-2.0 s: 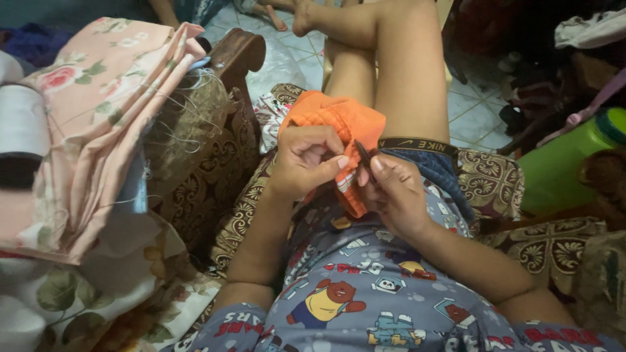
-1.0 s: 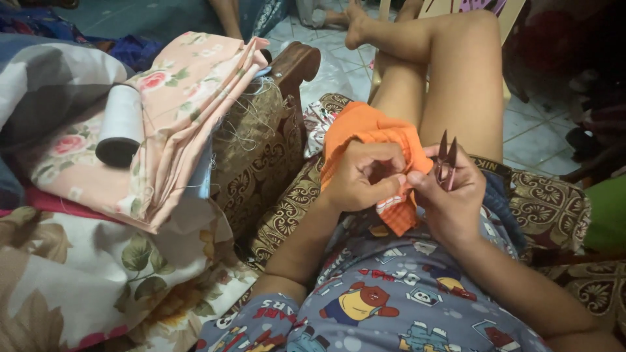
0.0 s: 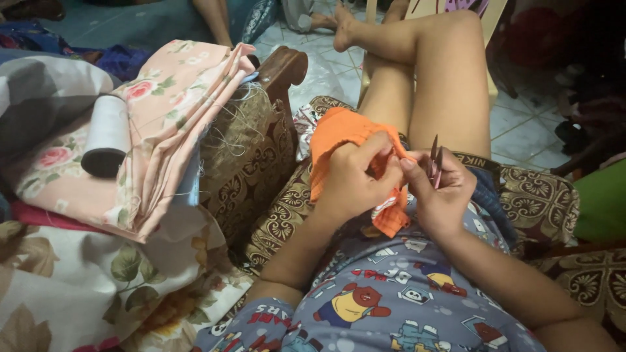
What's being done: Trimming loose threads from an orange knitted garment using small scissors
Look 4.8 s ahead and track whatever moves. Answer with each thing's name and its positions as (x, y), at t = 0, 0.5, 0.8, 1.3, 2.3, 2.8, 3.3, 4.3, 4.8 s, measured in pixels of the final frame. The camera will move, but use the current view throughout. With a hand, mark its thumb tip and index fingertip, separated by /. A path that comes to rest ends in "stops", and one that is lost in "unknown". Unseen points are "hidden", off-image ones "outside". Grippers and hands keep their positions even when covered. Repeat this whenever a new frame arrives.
small pink-handled thread scissors: (435, 164) (437, 163) (430, 172) (399, 173) (393, 173) (395, 175) (398, 175) (391, 175) (392, 175)
left hand: (398, 161)/(388, 162) (391, 167)/(387, 172) (385, 153)/(378, 159) (380, 157)/(375, 157) (378, 156)/(378, 160) (380, 167)/(380, 167) (378, 169)/(374, 170) (376, 167)/(370, 168) (380, 171)/(373, 172)
right hand: (404, 159)/(412, 154) (403, 159)/(408, 156) (443, 175)/(410, 178) (412, 167)/(390, 190) (405, 174)/(390, 199) (403, 173)/(395, 197) (407, 178)/(394, 199) (399, 175)/(391, 201) (398, 171)/(394, 199)

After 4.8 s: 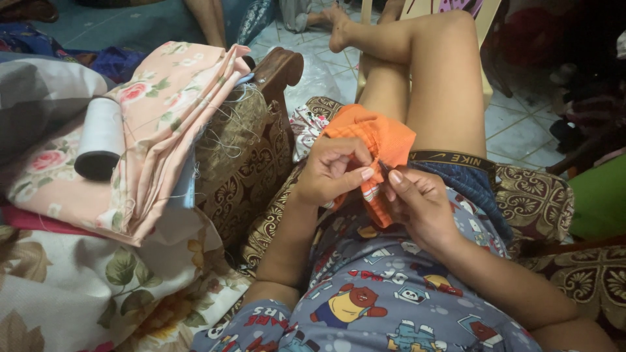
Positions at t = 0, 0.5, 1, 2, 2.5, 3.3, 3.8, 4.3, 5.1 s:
orange knitted garment: (372, 150) (372, 159) (364, 165) (375, 138) (367, 149) (369, 158) (371, 153) (372, 156) (359, 147)
small pink-handled thread scissors: (388, 176) (431, 159) (415, 171) (457, 176) (430, 174) (438, 176) (445, 173) (459, 156) (389, 181)
left hand: (376, 172)/(370, 173) (385, 181)/(379, 187) (383, 180)/(386, 156) (353, 152)/(348, 82) (375, 160)/(383, 154) (385, 178)/(370, 173) (375, 170)/(367, 165) (375, 164)/(376, 166) (372, 159)/(375, 162)
right hand: (394, 172)/(391, 200) (411, 169)/(415, 158) (380, 176)/(388, 177) (396, 167)/(435, 188) (376, 181)/(419, 187) (393, 166)/(422, 188) (395, 164)/(427, 188) (407, 155)/(441, 174) (401, 168)/(387, 203)

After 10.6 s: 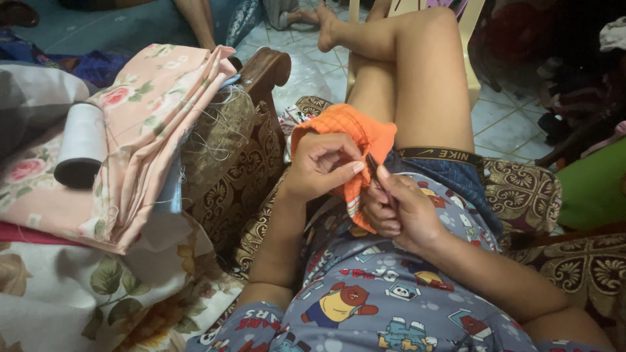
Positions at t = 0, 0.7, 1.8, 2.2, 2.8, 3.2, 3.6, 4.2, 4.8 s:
left hand: (365, 165)/(364, 162) (356, 161)/(354, 161) (354, 158)/(352, 157) (359, 162)/(356, 161) (360, 164)/(358, 162) (361, 163)/(358, 160) (362, 163)/(360, 160) stops

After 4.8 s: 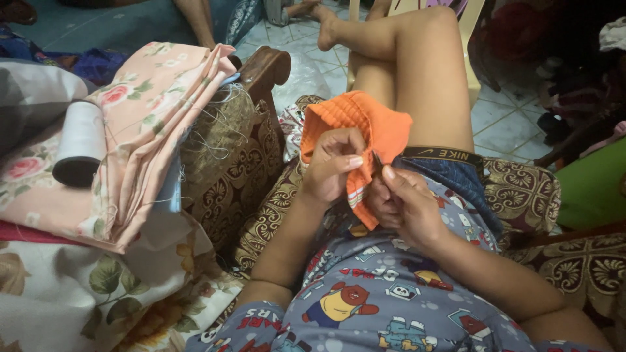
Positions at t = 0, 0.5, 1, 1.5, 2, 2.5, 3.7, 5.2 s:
orange knitted garment: (362, 137) (361, 140) (354, 146) (358, 149) (352, 150) (344, 160) (330, 120) (328, 141)
small pink-handled thread scissors: (381, 172) (381, 172) (375, 176) (390, 167) (394, 157) (366, 161) (333, 108) (333, 132)
dark smartphone: hidden hidden hidden hidden hidden (441, 70) (441, 70) (510, 44)
left hand: (366, 166)/(363, 163) (362, 163)/(359, 158) (362, 169)/(357, 167) (359, 155)/(352, 157) (388, 163)/(384, 143) (361, 138)/(377, 145) (320, 71)/(336, 86) (328, 109)/(342, 114)
right hand: (388, 166)/(387, 198) (389, 170)/(388, 203) (379, 170)/(386, 203) (393, 162)/(383, 192) (381, 167)/(407, 137) (390, 143)/(406, 119) (462, 88)/(507, 64) (460, 106)/(500, 85)

